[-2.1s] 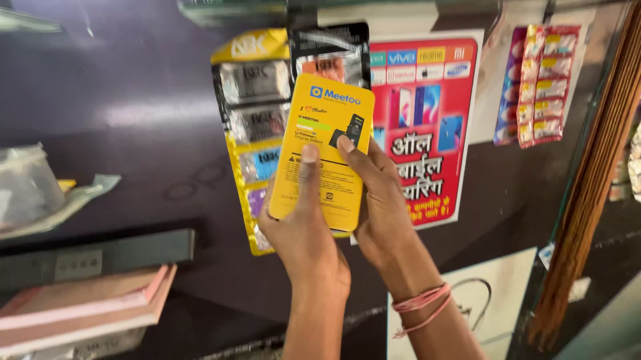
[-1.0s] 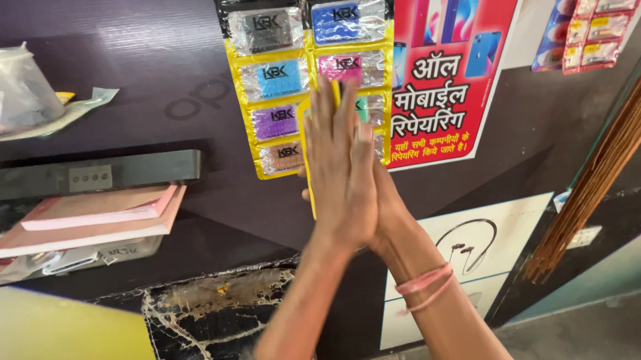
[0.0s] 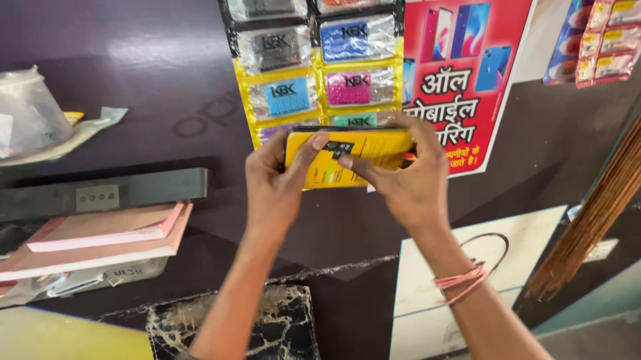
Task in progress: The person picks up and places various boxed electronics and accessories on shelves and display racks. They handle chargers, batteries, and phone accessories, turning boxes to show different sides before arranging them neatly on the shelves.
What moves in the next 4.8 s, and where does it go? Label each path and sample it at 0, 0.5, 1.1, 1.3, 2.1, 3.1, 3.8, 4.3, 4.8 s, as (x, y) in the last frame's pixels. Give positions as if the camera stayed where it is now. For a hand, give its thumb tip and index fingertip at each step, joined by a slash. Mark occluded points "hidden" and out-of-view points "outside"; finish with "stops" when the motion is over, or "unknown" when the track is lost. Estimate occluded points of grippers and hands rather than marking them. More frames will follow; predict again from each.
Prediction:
yellow Meetoo battery tin: (349, 156) (347, 169) (346, 134) (328, 128) (345, 139) (337, 159) (338, 145) outside outside
left hand: (321, 141)/(323, 140) (319, 147)/(352, 126) (329, 145)/(332, 124) (318, 139)/(334, 119) (329, 130)/(330, 86) (301, 121)/(316, 101) (312, 101)/(313, 89) outside outside
right hand: (348, 158)/(384, 122) (353, 145)/(358, 123) (346, 115)/(360, 82) (342, 133)/(345, 97) (349, 123)/(346, 91) (319, 167)/(322, 113) (353, 126)/(351, 128) outside outside

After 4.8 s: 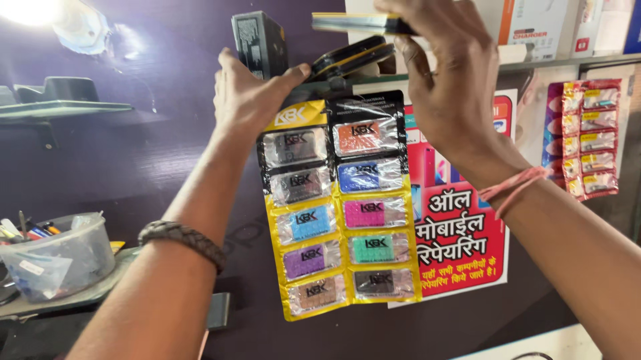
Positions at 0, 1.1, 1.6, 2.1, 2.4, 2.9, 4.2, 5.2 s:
yellow Meetoo battery tin: (363, 23) (316, 53) stops
black AirPods Pro box: (260, 46) (262, 4) (330, 21) (310, 36) (275, 26) (280, 0) (318, 48) (303, 3)
left hand: (303, 74)/(218, 50) (280, 20)/(241, 2) outside outside outside outside (306, 8)/outside (329, 57)/outside
right hand: (404, 37)/(389, 9) outside outside outside outside outside outside/(347, 21) outside

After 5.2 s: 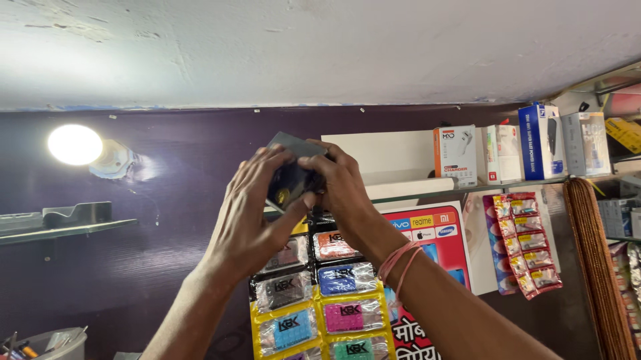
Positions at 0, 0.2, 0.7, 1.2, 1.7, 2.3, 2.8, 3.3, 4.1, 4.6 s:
yellow Meetoo battery tin: (338, 178) (338, 178) (338, 178) (299, 189) (290, 188) (289, 180) (289, 184) (283, 181) stops
black AirPods Pro box: (292, 172) (276, 173) (256, 178) (259, 178) (260, 178) (263, 179) (269, 180) (265, 180) stops
stack of yellow and black battery tins: (354, 194) (354, 194) (354, 194) (306, 200) (299, 199) (302, 189) (302, 183) (297, 181) stops
left hand: (309, 203)/(282, 153) (294, 207)/(245, 139) (272, 192)/(233, 146) (282, 191)/(234, 152) (284, 190)/(236, 151) (288, 188)/(234, 153) (282, 185)/(238, 157) (279, 189)/(237, 165) (235, 171)/(235, 173) (286, 209)/(245, 177)
right hand: (297, 156)/(295, 147) (281, 169)/(283, 145) (327, 162)/(350, 160) (310, 176)/(332, 188) (301, 182)/(323, 190) (295, 183)/(321, 169) (286, 173)/(291, 148) (291, 171)/(295, 148) (303, 173)/(310, 162) (306, 182)/(306, 170)

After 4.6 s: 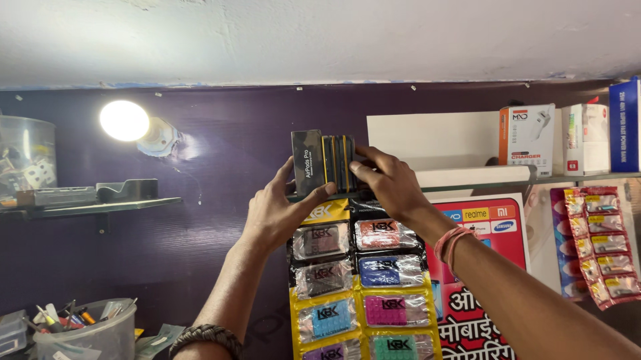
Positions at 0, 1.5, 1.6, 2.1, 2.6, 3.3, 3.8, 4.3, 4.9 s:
black AirPods Pro box: (307, 163) (311, 176) (311, 176) (311, 176) (311, 176) (311, 176) (311, 176) hidden hidden
left hand: (333, 194)/(288, 158) (340, 309)/(329, 271) (339, 308)/(328, 270) (335, 303)/(327, 268) (338, 298)/(328, 264) (347, 305)/(349, 268) (348, 351)/(352, 311) (349, 302)/(330, 269) (359, 350)/(366, 328)
right hand: (356, 164)/(354, 151) (343, 266)/(355, 229) (345, 294)/(355, 256) (365, 301)/(354, 265) (352, 290)/(353, 253) (366, 274)/(367, 245) (364, 276)/(365, 247) (366, 277)/(365, 250) (367, 280)/(367, 252)

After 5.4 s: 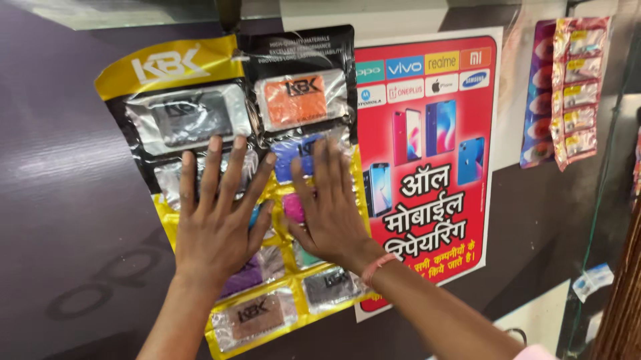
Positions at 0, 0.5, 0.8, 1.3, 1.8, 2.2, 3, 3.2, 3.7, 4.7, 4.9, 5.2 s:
left hand: (271, 196)/(269, 149) (269, 189)/(271, 145) (270, 194)/(267, 146) (261, 191)/(246, 138) (262, 194)/(245, 142) (264, 198)/(247, 144) (259, 196)/(242, 142) (256, 196)/(239, 141) (231, 240)/(227, 165) outside unknown
right hand: (287, 224)/(288, 173) (296, 197)/(295, 136) (322, 241)/(287, 201) (284, 142)/(301, 75) (275, 177)/(276, 114) (316, 289)/(284, 253) (321, 295)/(286, 267) (317, 300)/(282, 267) (291, 338)/(275, 269) unknown

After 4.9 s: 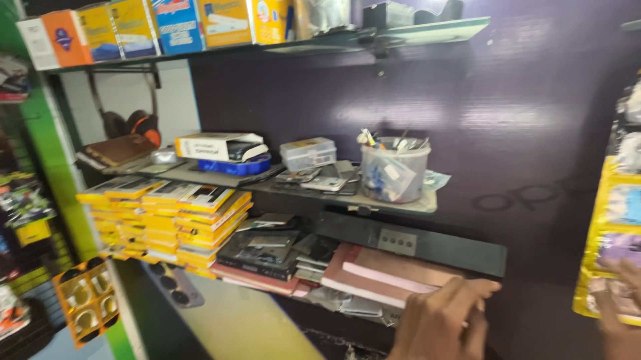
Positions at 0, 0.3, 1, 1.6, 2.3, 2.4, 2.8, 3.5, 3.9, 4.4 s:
small white and yellow phone battery: (268, 241) (268, 241) (268, 241) (275, 182) (273, 190) (273, 191) (274, 194) (275, 199) (269, 216) (259, 227)
left hand: (472, 311)/(488, 287) (383, 269)/(394, 251) (275, 188)/(276, 165) (280, 193)/(289, 186) (281, 188)/(296, 172) (281, 179)/(299, 168) (289, 181)/(295, 168) (282, 203)/(288, 203) (272, 223)/(283, 220) (259, 230)/(269, 226)
right hand: (569, 286)/(599, 262) (423, 278)/(419, 253) (256, 227)/(273, 200) (264, 234)/(284, 205) (291, 201)/(295, 187) (290, 203)/(289, 189) (299, 201)/(296, 187) (295, 208)/(308, 199) (287, 224)/(294, 213) (266, 246)/(279, 235)

